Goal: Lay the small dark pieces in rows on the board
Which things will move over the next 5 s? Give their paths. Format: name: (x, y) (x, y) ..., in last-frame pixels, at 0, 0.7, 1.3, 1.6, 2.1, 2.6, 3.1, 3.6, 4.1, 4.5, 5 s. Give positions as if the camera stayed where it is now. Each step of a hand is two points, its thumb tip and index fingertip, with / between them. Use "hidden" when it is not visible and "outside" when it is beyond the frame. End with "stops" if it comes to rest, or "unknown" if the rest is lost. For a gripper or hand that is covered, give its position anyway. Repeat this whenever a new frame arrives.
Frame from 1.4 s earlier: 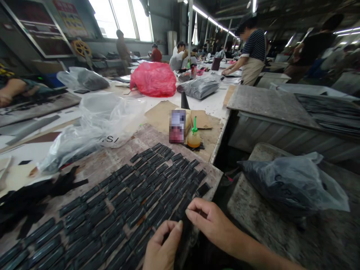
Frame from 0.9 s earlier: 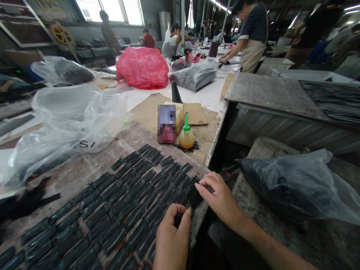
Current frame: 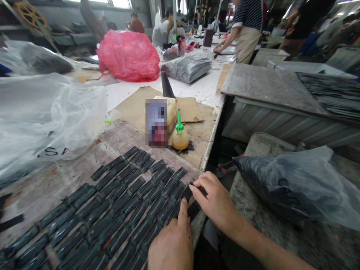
small black rectangular piece: hidden hidden hidden hidden hidden hidden hidden (169, 244) (174, 250) (181, 250) (196, 238)
left hand: (175, 225)/(182, 203) (171, 226)/(182, 203) (173, 223)/(182, 202) (174, 222)/(182, 203) (176, 224)/(182, 201) (176, 221)/(179, 200) (161, 219)/(173, 216) (163, 229)/(176, 229) (172, 258)/(172, 255) (184, 269)/outside (185, 269)/outside
right hand: (194, 186)/(195, 191) (193, 185)/(197, 190) (193, 184)/(196, 188) (192, 185)/(197, 186) (193, 187)/(197, 184) (196, 183)/(197, 186) (195, 207)/(191, 211) (176, 238)/(181, 254) (178, 236)/(188, 257) (189, 236)/(192, 253) (206, 231)/(212, 246)

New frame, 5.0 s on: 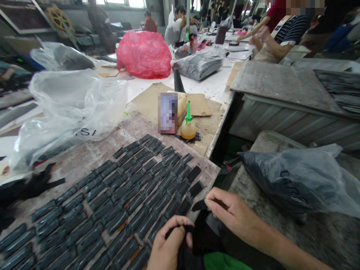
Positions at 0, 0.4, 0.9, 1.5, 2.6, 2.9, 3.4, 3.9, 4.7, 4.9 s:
bunch of black strips: (186, 240) (185, 225) (185, 211) (189, 203) hidden hidden hidden hidden hidden hidden
small black rectangular piece: (199, 205) (198, 202) (198, 198) (195, 191) (194, 190) (194, 191) (193, 192) (194, 191) stops
left hand: (189, 224)/(192, 228) (190, 212)/(187, 230) (189, 200)/(191, 210) (185, 197)/(187, 201) (172, 219)/(187, 198) (174, 219)/(189, 197) (170, 218)/(187, 196) (172, 218)/(190, 199) (172, 212)/(190, 194) (172, 213)/(190, 195)
right hand: (208, 201)/(212, 212) (206, 197)/(209, 207) (205, 192)/(209, 200) (202, 187)/(206, 191) (200, 186)/(203, 189) (200, 185)/(203, 188) (200, 185)/(204, 188) (200, 184)/(203, 187) stops

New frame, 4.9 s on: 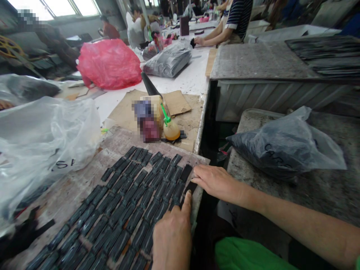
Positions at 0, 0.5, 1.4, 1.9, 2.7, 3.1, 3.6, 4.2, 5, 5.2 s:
bunch of black strips: hidden hidden (159, 262) (160, 268) outside (177, 248) (180, 228) (178, 225) (164, 240) (159, 245)
small black rectangular piece: (191, 187) (191, 187) (193, 190) (191, 176) (194, 175) stops
small black rectangular piece: hidden hidden hidden hidden (168, 245) (187, 222) (183, 210) (183, 208) (184, 206) (181, 208)
left hand: (172, 218)/(187, 194) (173, 216)/(186, 196) (156, 216)/(164, 217) (156, 213)/(164, 214) (158, 239)/(170, 237) (184, 231)/(188, 240) (179, 221)/(183, 224) (175, 221)/(176, 219) (178, 243)/(183, 214) (178, 243)/(184, 214)
right hand: (192, 180)/(197, 180) (195, 179)/(198, 181) (192, 191)/(190, 189) (189, 178)/(186, 176) (174, 235)/(182, 240) (194, 219)/(200, 226) (188, 201)/(192, 206) (188, 201)/(191, 204) (190, 195)/(190, 197) (186, 200)/(189, 200)

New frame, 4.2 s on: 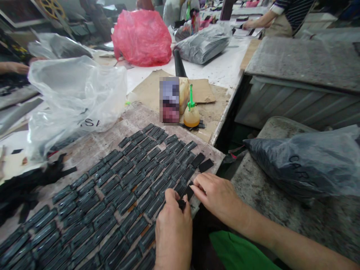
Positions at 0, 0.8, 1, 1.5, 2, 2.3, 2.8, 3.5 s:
bunch of black strips: (182, 204) (167, 212) (163, 214) (151, 221) (150, 251) (156, 243) (153, 256) (167, 252)
small black rectangular piece: hidden hidden hidden hidden hidden hidden (164, 226) (181, 227)
left hand: (179, 200)/(181, 199) (178, 220)/(187, 197) (178, 219)/(187, 197) (164, 206)/(165, 201) (150, 200)/(157, 206) (149, 197)/(159, 203) (152, 203)/(165, 209) (176, 234)/(177, 247)
right hand: (195, 186)/(198, 190) (198, 182)/(198, 183) (193, 185)/(197, 186) (195, 185)/(196, 188) (169, 240)/(171, 239) (162, 240)/(164, 248) (167, 208)/(175, 220) (187, 218)/(193, 227)

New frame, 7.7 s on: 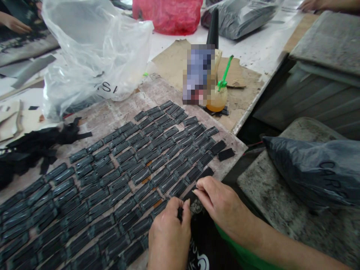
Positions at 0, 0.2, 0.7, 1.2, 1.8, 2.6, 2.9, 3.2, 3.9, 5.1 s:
bunch of black strips: (180, 214) (180, 214) (179, 213) hidden hidden (167, 247) (151, 240) (146, 235) (201, 196) (185, 194)
small black rectangular piece: (218, 148) (218, 148) (218, 148) (218, 148) (218, 148) (218, 148) (218, 148) (218, 148) (218, 148) (226, 142)
small black rectangular piece: (190, 197) (189, 196) (187, 193) (187, 192) (186, 190) (183, 198) (182, 201) stops
left hand: (183, 203)/(185, 214) (182, 203)/(185, 212) (180, 205)/(180, 209) (169, 228)/(184, 202) (168, 227)/(183, 203) (161, 190)/(171, 179) (144, 186)/(160, 179) (140, 180)/(159, 183) (200, 159)/(203, 171) (181, 157)/(188, 170)
right hand: (199, 190)/(199, 196) (197, 189)/(197, 192) (197, 189)/(196, 191) (198, 189)/(197, 193) (206, 209)/(194, 199) (187, 217)/(180, 216) (187, 203)/(183, 208) (176, 211)/(174, 219) (209, 170)/(211, 180) (231, 141)/(228, 136)

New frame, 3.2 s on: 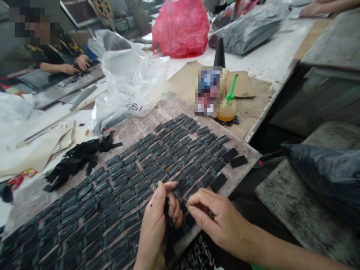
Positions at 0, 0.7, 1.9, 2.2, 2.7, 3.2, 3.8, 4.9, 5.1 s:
bunch of black strips: (169, 227) (214, 197) (200, 195) (200, 192) (199, 198) (202, 207) (201, 211) (207, 175) (207, 174)
small black rectangular piece: (230, 155) (230, 155) (237, 150) stops
small black rectangular piece: hidden hidden hidden hidden hidden hidden (208, 182) (219, 167) (218, 168)
left hand: (162, 181)/(177, 185) (212, 164)/(216, 176) (195, 162)/(202, 175) (196, 158)/(203, 170) (191, 159)/(202, 168) (193, 163)/(206, 170) (209, 179)/(210, 187) (212, 169)/(214, 177) (208, 169)/(211, 176)
right hand: (192, 209)/(191, 216) (221, 174)/(223, 184) (242, 149)/(239, 144) (237, 164)/(232, 158) (230, 173)/(225, 171) (198, 183)/(196, 178) (210, 177)/(211, 187) (228, 162)/(226, 165) (226, 161)/(226, 165)

